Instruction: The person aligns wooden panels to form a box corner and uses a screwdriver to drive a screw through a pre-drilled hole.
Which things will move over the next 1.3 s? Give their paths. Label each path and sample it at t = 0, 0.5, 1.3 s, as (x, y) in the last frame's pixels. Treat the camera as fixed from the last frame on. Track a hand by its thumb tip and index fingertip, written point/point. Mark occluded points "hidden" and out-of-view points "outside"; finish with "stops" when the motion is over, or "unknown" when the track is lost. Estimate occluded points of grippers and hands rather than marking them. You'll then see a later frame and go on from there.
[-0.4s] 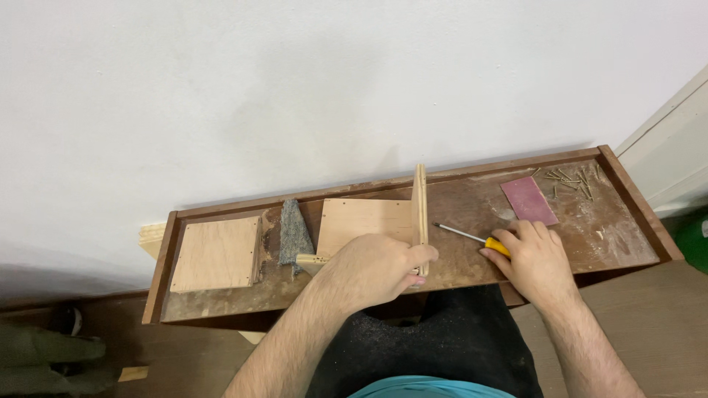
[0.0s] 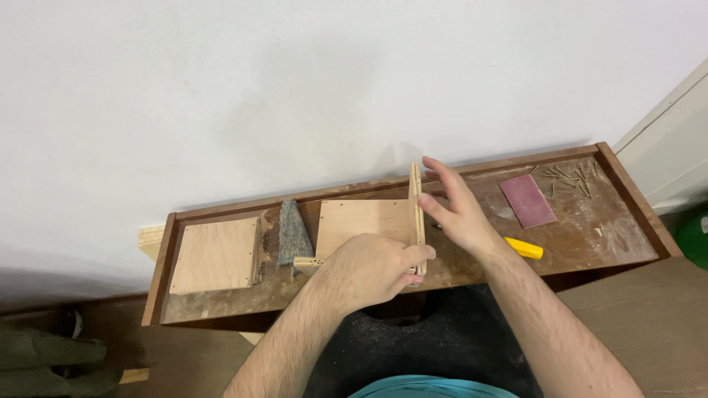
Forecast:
left hand: (420, 281)/(428, 255) (419, 278)/(432, 249) (387, 287)/(375, 230)
right hand: (422, 199)/(425, 161) (420, 188)/(411, 165) (445, 200)/(434, 175)

